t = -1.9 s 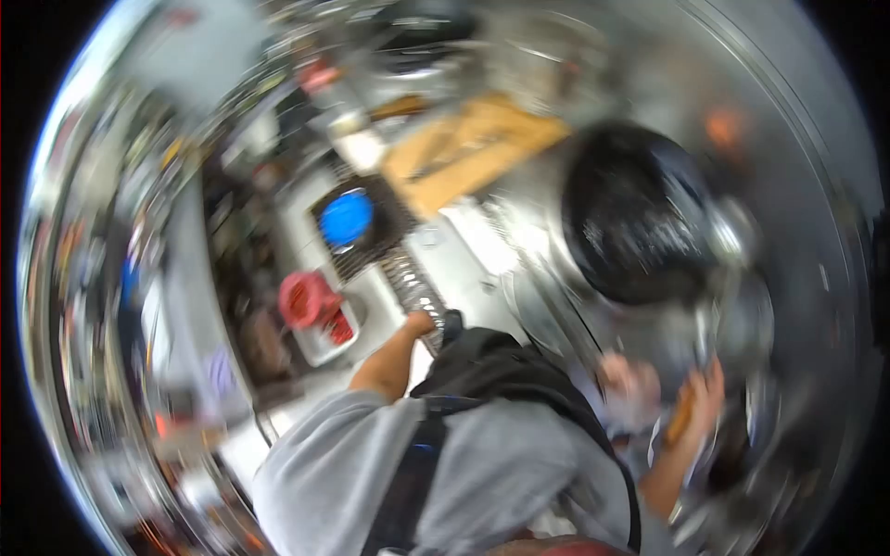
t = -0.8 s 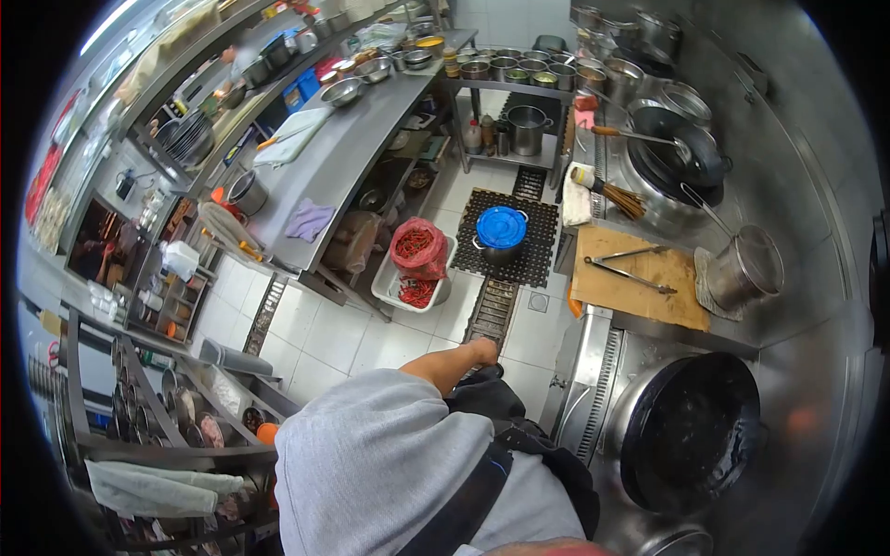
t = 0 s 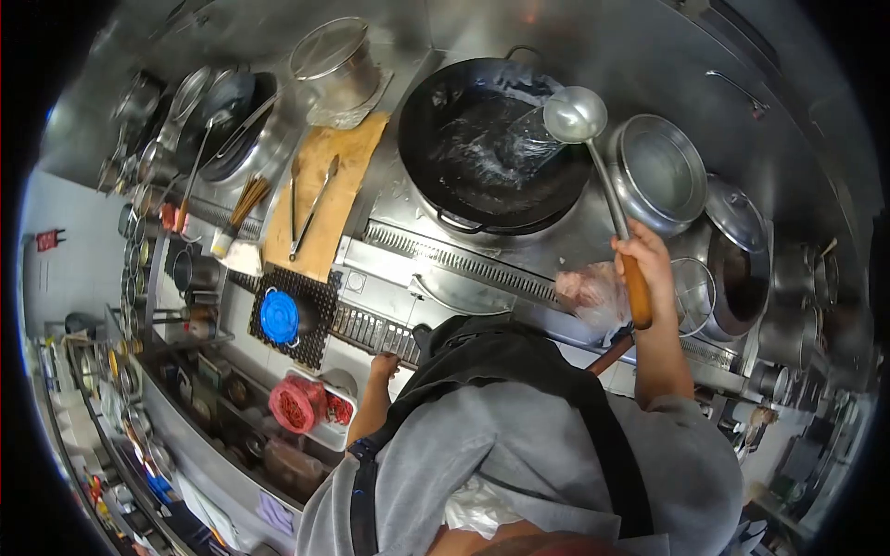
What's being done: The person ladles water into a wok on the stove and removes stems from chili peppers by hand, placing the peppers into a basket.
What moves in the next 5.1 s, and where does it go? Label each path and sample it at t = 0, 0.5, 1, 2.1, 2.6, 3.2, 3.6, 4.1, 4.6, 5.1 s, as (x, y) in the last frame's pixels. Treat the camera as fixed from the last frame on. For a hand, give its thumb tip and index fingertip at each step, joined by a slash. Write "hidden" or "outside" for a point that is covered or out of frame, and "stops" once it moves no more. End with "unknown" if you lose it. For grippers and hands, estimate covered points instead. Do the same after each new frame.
steel ladle with wooden handle: (608, 188) (684, 213) (674, 208) (650, 164) (665, 200) (680, 189) (622, 180) (672, 175) (658, 198) (684, 196)
right hand: (625, 237)/(622, 214) (673, 235)/(683, 224) (677, 221)/(672, 223) (648, 231)/(656, 202) (655, 213)/(655, 216) (695, 224)/(689, 216) (649, 227)/(635, 208) (663, 223)/(676, 201) (665, 204)/(664, 208) (699, 235)/(690, 226)

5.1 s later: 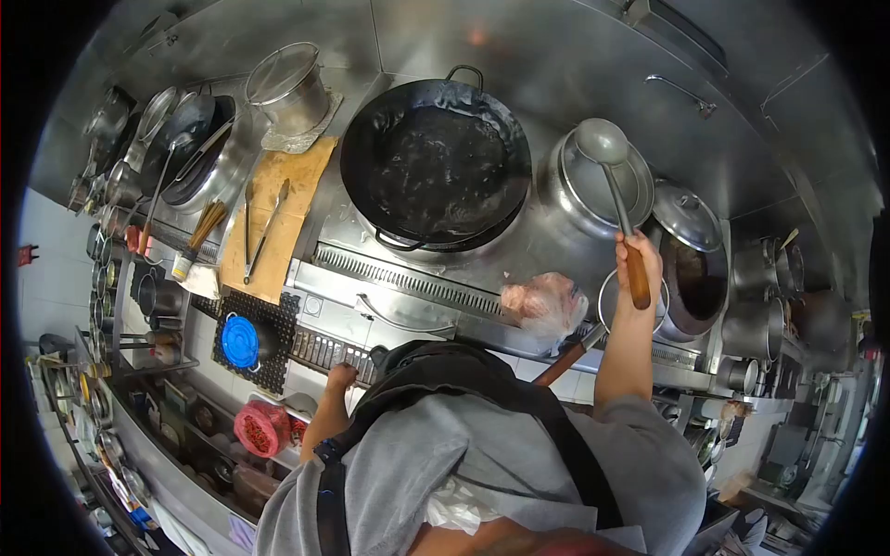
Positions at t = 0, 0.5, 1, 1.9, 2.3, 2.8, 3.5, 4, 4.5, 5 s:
steel ladle with wooden handle: (617, 199) (552, 193) (626, 191) (614, 202) (576, 195) (598, 174) (604, 214) (617, 210) (547, 196) (590, 146)
left hand: (357, 368)/(353, 367) (358, 376)/(358, 378) (358, 379)/(357, 382) (362, 373)/(359, 374) (359, 371)/(355, 368) (358, 379)/(358, 381) (424, 244)/(412, 243) stops
right hand: (635, 235)/(626, 229) (569, 249)/(558, 225) (617, 227)/(629, 208) (630, 234)/(623, 231) (603, 237)/(586, 223) (587, 236)/(597, 209) (605, 227)/(605, 230) (635, 242)/(627, 238) (567, 246)/(562, 225) (605, 225)/(617, 183)

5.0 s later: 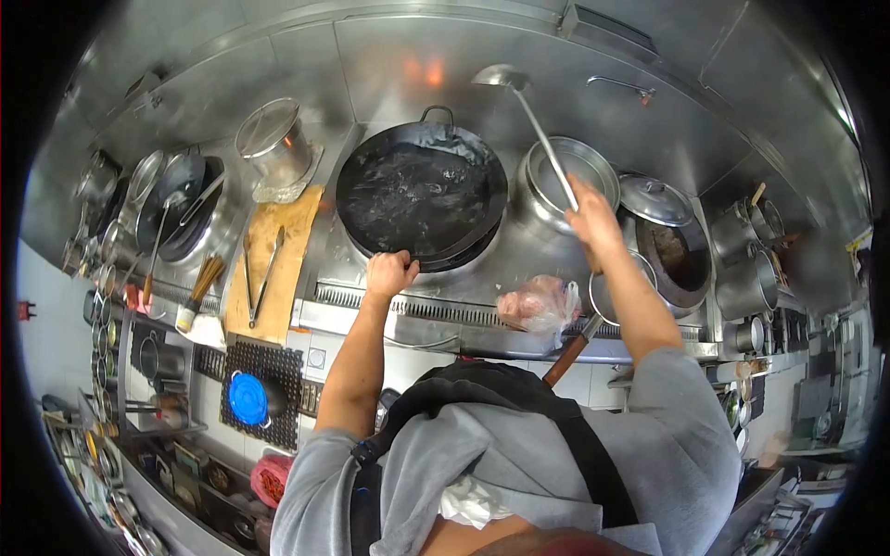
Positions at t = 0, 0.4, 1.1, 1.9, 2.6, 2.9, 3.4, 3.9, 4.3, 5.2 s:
steel ladle with wooden handle: (549, 150) (638, 146) (647, 167) (595, 218) (594, 212) (594, 212) (594, 212) (594, 212) (594, 212) hidden
steel swivel faucet spout: (616, 83) (629, 89) (633, 100) (642, 106) (641, 112) (643, 106) (643, 106) hidden hidden hidden
left hand: (416, 259)/(404, 262) (417, 259)/(405, 263) (419, 260)/(404, 264) (417, 267)/(409, 255) (505, 203)/(509, 194) (613, 149)/(609, 150) (615, 232)/(621, 235) (606, 384)/(611, 382) (511, 486)/(520, 482) (483, 531)/(488, 525)
right hand: (573, 207)/(575, 168) (671, 200)/(662, 170) (679, 229)/(677, 195) (607, 251)/(611, 227) (625, 134)/(624, 137) (654, 191)/(656, 185) (574, 442)/(573, 442) (465, 530)/(468, 528) (413, 550)/(416, 549) outside

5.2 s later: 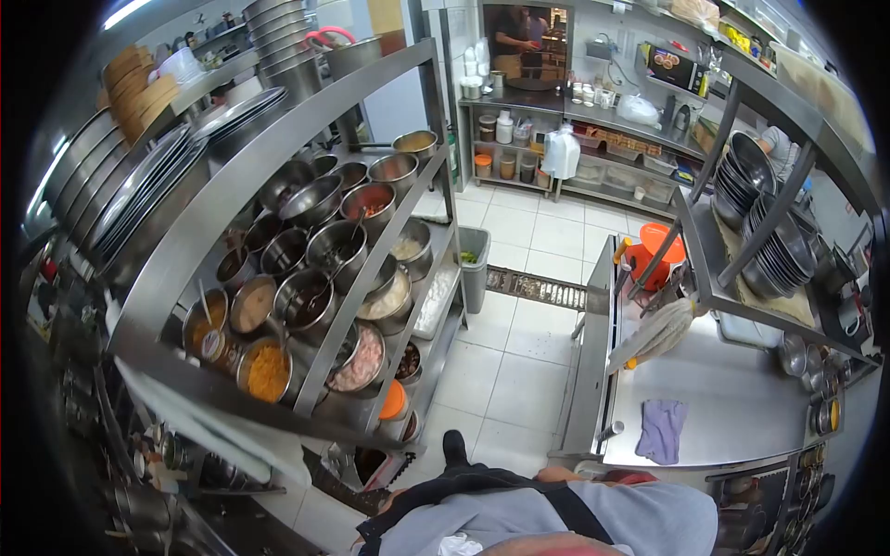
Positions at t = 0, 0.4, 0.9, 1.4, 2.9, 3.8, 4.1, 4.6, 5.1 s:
left hand: (411, 494)/(407, 493) (403, 430)/(400, 432) (421, 384)/(418, 387) (460, 317)/(456, 322) (504, 207)/(500, 211) (505, 198)/(501, 204) (502, 195)/(498, 200) (491, 204)/(490, 209) (479, 210)/(478, 216)
right hand: (539, 485)/(533, 481) (532, 372)/(539, 366) (548, 361)/(552, 358) (577, 250)/(580, 250) (602, 215)/(606, 219) (594, 186)/(596, 189) (593, 173)/(596, 176) (574, 183)/(576, 185) (559, 179)/(561, 181)

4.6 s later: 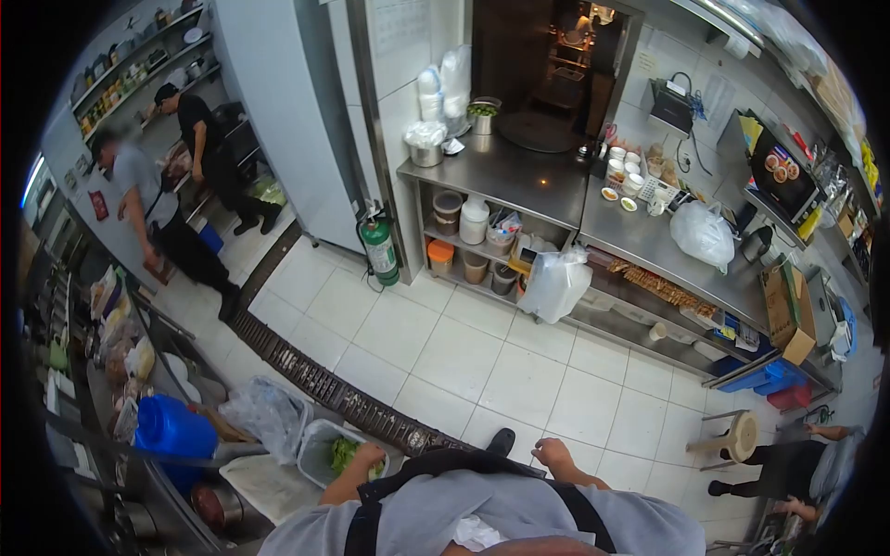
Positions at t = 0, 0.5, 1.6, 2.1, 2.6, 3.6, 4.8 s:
left hand: (383, 450)/(382, 453) (354, 477)/(353, 482) (362, 471)/(359, 467) (360, 485)/(359, 486) (354, 465)/(353, 464) (409, 389)/(404, 391) (391, 377)/(387, 378)
right hand: (532, 449)/(537, 444) (507, 442)/(512, 437) (508, 485)/(511, 485) (500, 451)/(507, 446) (495, 466)/(502, 465) (528, 390)/(532, 390) (607, 298)/(610, 293)

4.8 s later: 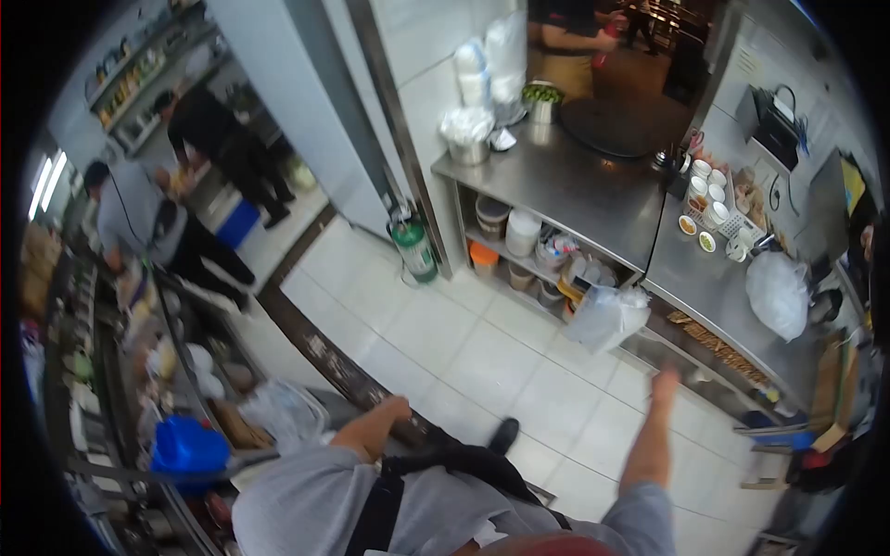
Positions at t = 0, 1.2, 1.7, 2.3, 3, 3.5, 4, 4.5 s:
left hand: (405, 412)/(402, 410) (355, 456)/(354, 456) (330, 347)/(330, 349) (364, 332)/(363, 334) (456, 364)/(458, 359) (529, 462)/(531, 454) (560, 491)/(559, 484) (600, 551)/(599, 545)
right hand: (659, 364)/(664, 357) (509, 415)/(515, 406) (480, 276)/(484, 269) (520, 455)/(527, 455) (488, 540)/(496, 540) (394, 547)/(390, 545) outside outside

